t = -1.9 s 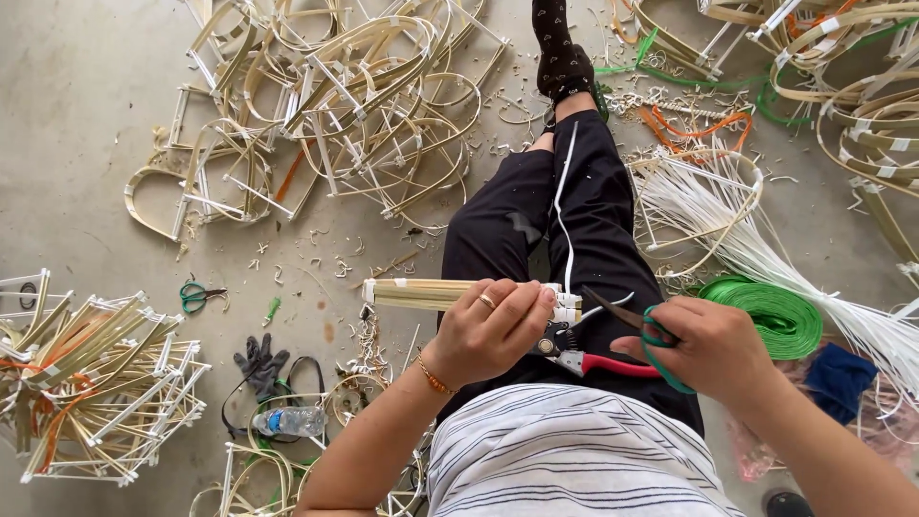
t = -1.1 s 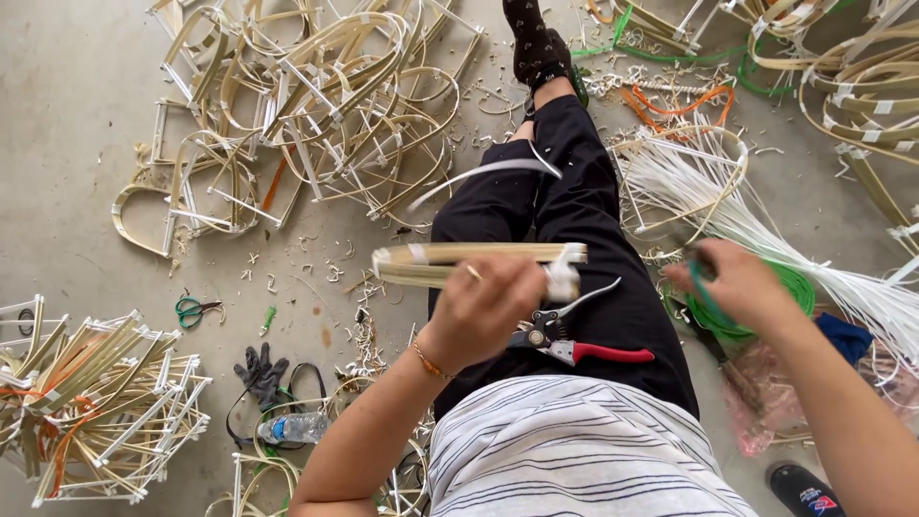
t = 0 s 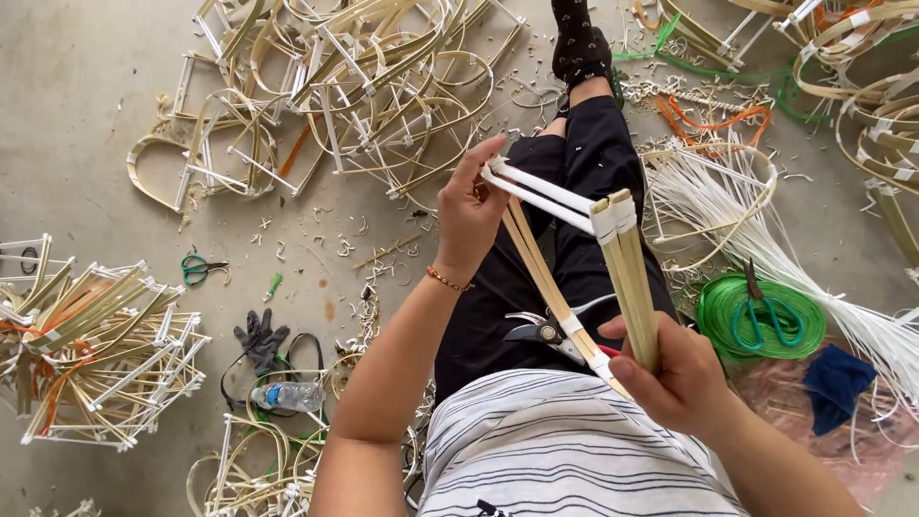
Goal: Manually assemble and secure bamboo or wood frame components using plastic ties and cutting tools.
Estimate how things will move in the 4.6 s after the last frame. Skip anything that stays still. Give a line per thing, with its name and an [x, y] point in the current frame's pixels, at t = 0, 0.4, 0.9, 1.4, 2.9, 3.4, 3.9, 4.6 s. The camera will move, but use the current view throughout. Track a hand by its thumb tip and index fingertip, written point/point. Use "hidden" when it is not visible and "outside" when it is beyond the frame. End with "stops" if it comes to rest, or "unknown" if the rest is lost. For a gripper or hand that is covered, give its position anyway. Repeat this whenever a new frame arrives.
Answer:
U-shaped bamboo frame with white crossbars: [577, 266] [578, 266] [746, 206] [756, 262] hidden hidden hidden hidden
U-shaped bamboo frame with white crossbars: [709, 214] [709, 214] [709, 214] [709, 214] [709, 214] [729, 168] [618, 203] [710, 238]
left hand: [503, 172]/[488, 128] [498, 182]/[499, 147] [576, 285]/[583, 225] [597, 341]/[607, 274] [492, 238]/[469, 199] [492, 234]/[473, 199] [559, 215]/[575, 200] [548, 295]/[549, 245]
right hand: [616, 357]/[615, 328] [619, 354]/[620, 332] [727, 255]/[714, 210] [697, 274]/[691, 223] [664, 255]/[677, 251] [726, 229]/[727, 217] [639, 315]/[646, 318] [688, 274]/[694, 238]

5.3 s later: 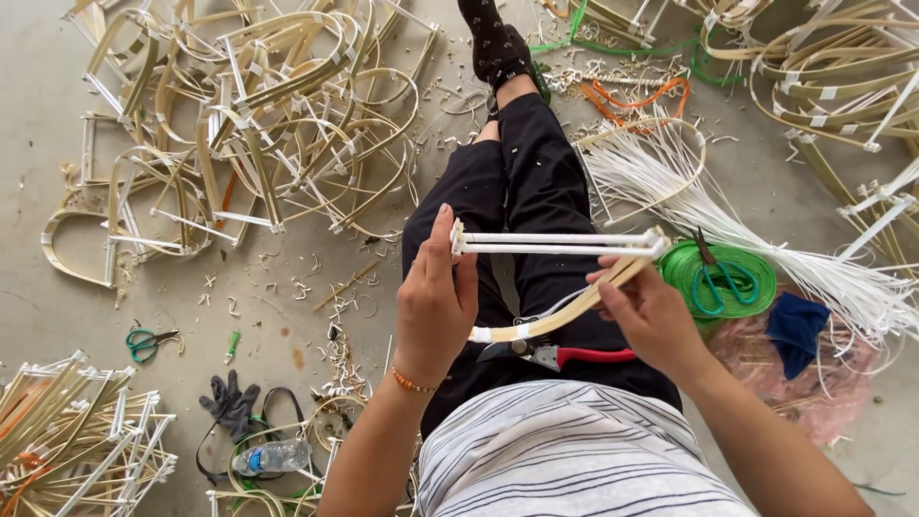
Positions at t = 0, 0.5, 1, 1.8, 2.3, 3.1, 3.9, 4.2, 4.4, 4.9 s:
U-shaped bamboo frame with white crossbars: [553, 280] [522, 287] [411, 319] [478, 437] [485, 430] [494, 400] hidden hidden hidden hidden
U-shaped bamboo frame with white crossbars: [642, 168] [642, 168] [642, 168] [642, 168] [642, 168] [642, 168] [642, 168] [642, 168] [642, 168] [639, 209]
red-handled pruning shears: [549, 350] [549, 350] [549, 350] [601, 273] [586, 298] [567, 311] [728, 282] stops
left hand: [471, 252]/[445, 209] [424, 225]/[420, 193] [392, 216]/[403, 194] [490, 294]/[504, 277] [498, 299]/[512, 285] [516, 293]/[529, 291] [427, 229]/[395, 197] [446, 237]/[421, 207] [446, 233]/[422, 205] [522, 226]/[480, 174]
right hand: [608, 284]/[607, 263] [579, 329]/[588, 294] [570, 356]/[548, 292] [583, 338]/[584, 325] [588, 366]/[579, 335] [581, 350]/[571, 316] [718, 320]/[742, 289] [650, 260]/[654, 241] [625, 254]/[624, 248] [733, 216]/[759, 240]

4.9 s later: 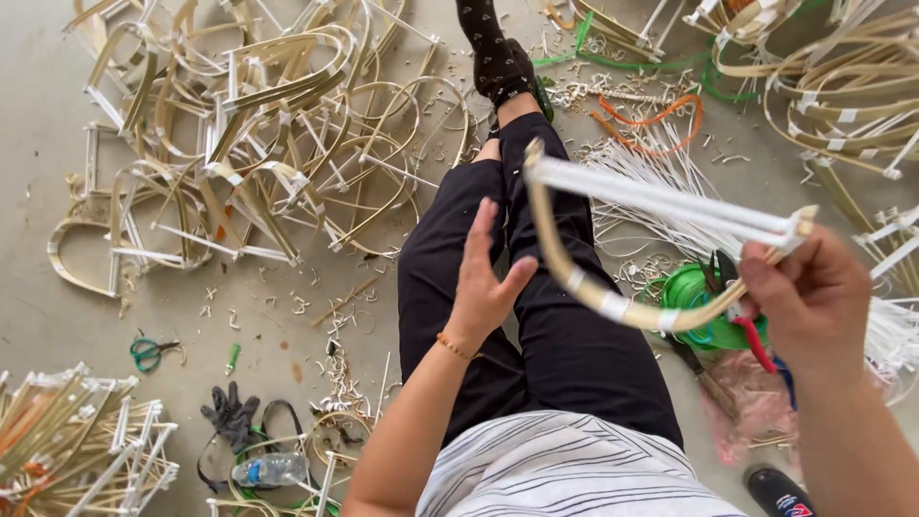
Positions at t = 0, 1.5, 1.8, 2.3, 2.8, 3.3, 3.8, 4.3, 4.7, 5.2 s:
U-shaped bamboo frame with white crossbars: [653, 244] [495, 368] [506, 364] [517, 342] [444, 389] [456, 448] [472, 464] [490, 455] [465, 429] [469, 360]
red-handled pruning shears: [737, 304] [737, 304] [737, 304] [719, 302] [722, 320] [628, 317] [596, 368] [588, 368] [584, 326] [591, 256]
left hand: [531, 257]/[490, 202] [579, 396]/[572, 387] [587, 400]/[577, 388] [557, 349]/[572, 307] [456, 267]/[482, 271] [509, 319]/[533, 305] [522, 329]/[538, 326] [535, 338]/[552, 341] [522, 325]/[538, 330] [415, 307]/[435, 270]
right hand: [752, 259]/[778, 286] [608, 389]/[616, 410] [601, 392]/[591, 399] [690, 324]/[740, 301] [683, 350]/[684, 332] [629, 369]/[614, 334] [622, 440]/[591, 356] [602, 420]/[585, 347] [590, 369]/[591, 357] [559, 303]/[557, 279]

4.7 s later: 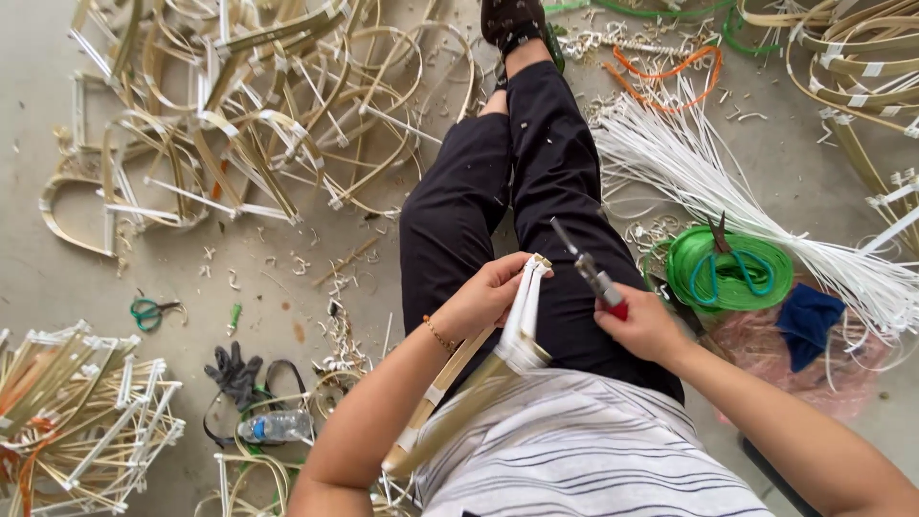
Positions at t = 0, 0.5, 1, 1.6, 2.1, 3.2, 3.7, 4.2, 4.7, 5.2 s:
U-shaped bamboo frame with white crossbars: [471, 373] [476, 303] [453, 354] [502, 392] [494, 391] [471, 298] [368, 241] [456, 202] [554, 189] [538, 293]
red-handled pruning shears: [593, 276] [608, 196] [604, 245] [603, 305] [587, 301] [770, 263] [734, 266] stops
dark blue cloth: [807, 323] [807, 323] [807, 323] [807, 323] [807, 323] [807, 323] [806, 344] [828, 267] [740, 256] [749, 270]
left hand: [530, 272]/[547, 277] [421, 244]/[442, 207] [516, 267]/[522, 274] [539, 281]/[553, 275] [538, 283]/[552, 280] [411, 334]/[386, 293] [413, 312]/[419, 289] [514, 276]/[524, 250] [436, 227]/[440, 208] [531, 295]/[529, 283]
right hand: [597, 321]/[599, 309] [569, 249]/[569, 225] [612, 291]/[618, 271] [623, 352]/[599, 287] [595, 347]/[583, 290] [726, 302]/[765, 273] [785, 357]/[820, 344] [821, 267]/[815, 257] [730, 248]/[731, 240] [599, 295]/[589, 278]

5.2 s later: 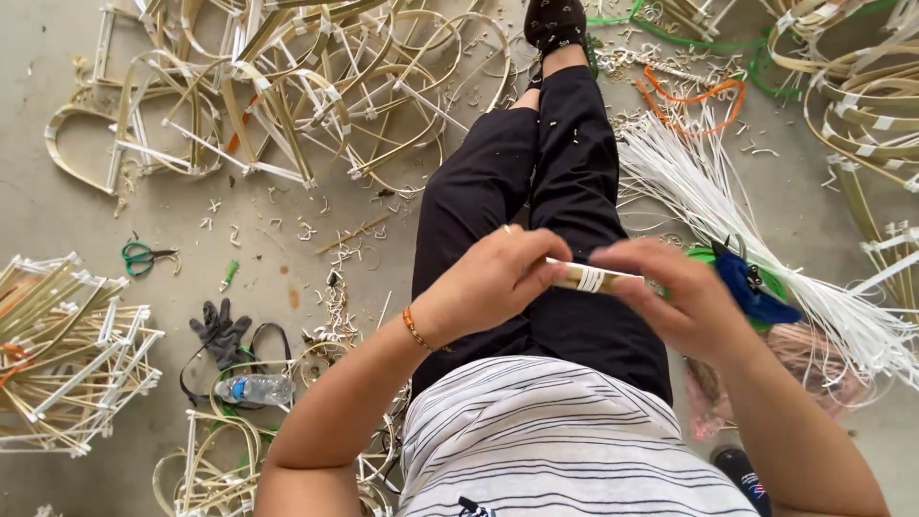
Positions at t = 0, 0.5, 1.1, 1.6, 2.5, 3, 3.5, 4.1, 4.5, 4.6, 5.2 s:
U-shaped bamboo frame with white crossbars: [567, 273] [557, 279] [562, 271] [583, 286] [578, 283] [564, 288] [565, 229] [575, 248] stops
left hand: [563, 273]/[561, 262] [557, 289]/[537, 297] [556, 250]/[563, 258] [585, 296]/[580, 289] [573, 285]/[561, 291] [559, 293]/[543, 302] [531, 241]/[534, 231] [551, 266]/[556, 261] [543, 271]/[550, 263] [543, 272]/[549, 265] [545, 274]/[551, 271]
right hand: [626, 282]/[617, 264] [585, 300]/[586, 304] [593, 271]/[582, 278] [616, 296]/[606, 302] [605, 292]/[598, 293] [587, 295]/[588, 309] [594, 245]/[608, 214] [568, 295]/[578, 274] [565, 299]/[575, 276] [564, 300]/[573, 277] [561, 305]/[572, 283]

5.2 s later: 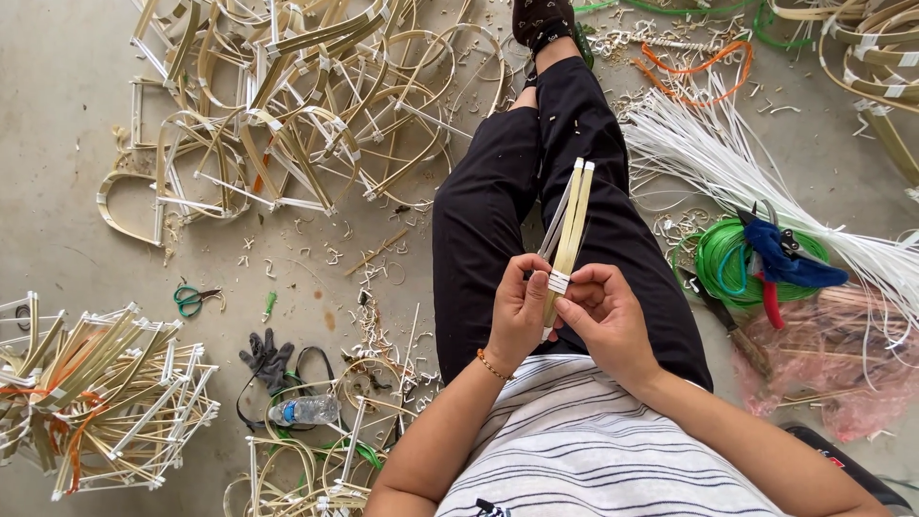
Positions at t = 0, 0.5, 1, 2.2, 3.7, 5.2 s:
U-shaped bamboo frame with white crossbars: [566, 247] [563, 244] [483, 224] [490, 209] [639, 199] [582, 295]
green-handled scissors: [735, 260] [735, 260] [735, 260] [735, 260] [625, 287] [759, 280]
dark blue cloth: [787, 256] [787, 256] [787, 256] [770, 263] [835, 360] [835, 360]
left hand: [541, 276]/[549, 272] [540, 274]/[545, 273] [418, 225]/[418, 202] [495, 279]/[508, 273] [559, 272]/[571, 256] [488, 222]/[474, 188]
right hand: [563, 305]/[571, 281] [556, 303]/[566, 284] [705, 267]/[706, 258] [739, 286]/[783, 265] [621, 302]/[649, 262] [642, 314]/[631, 288]

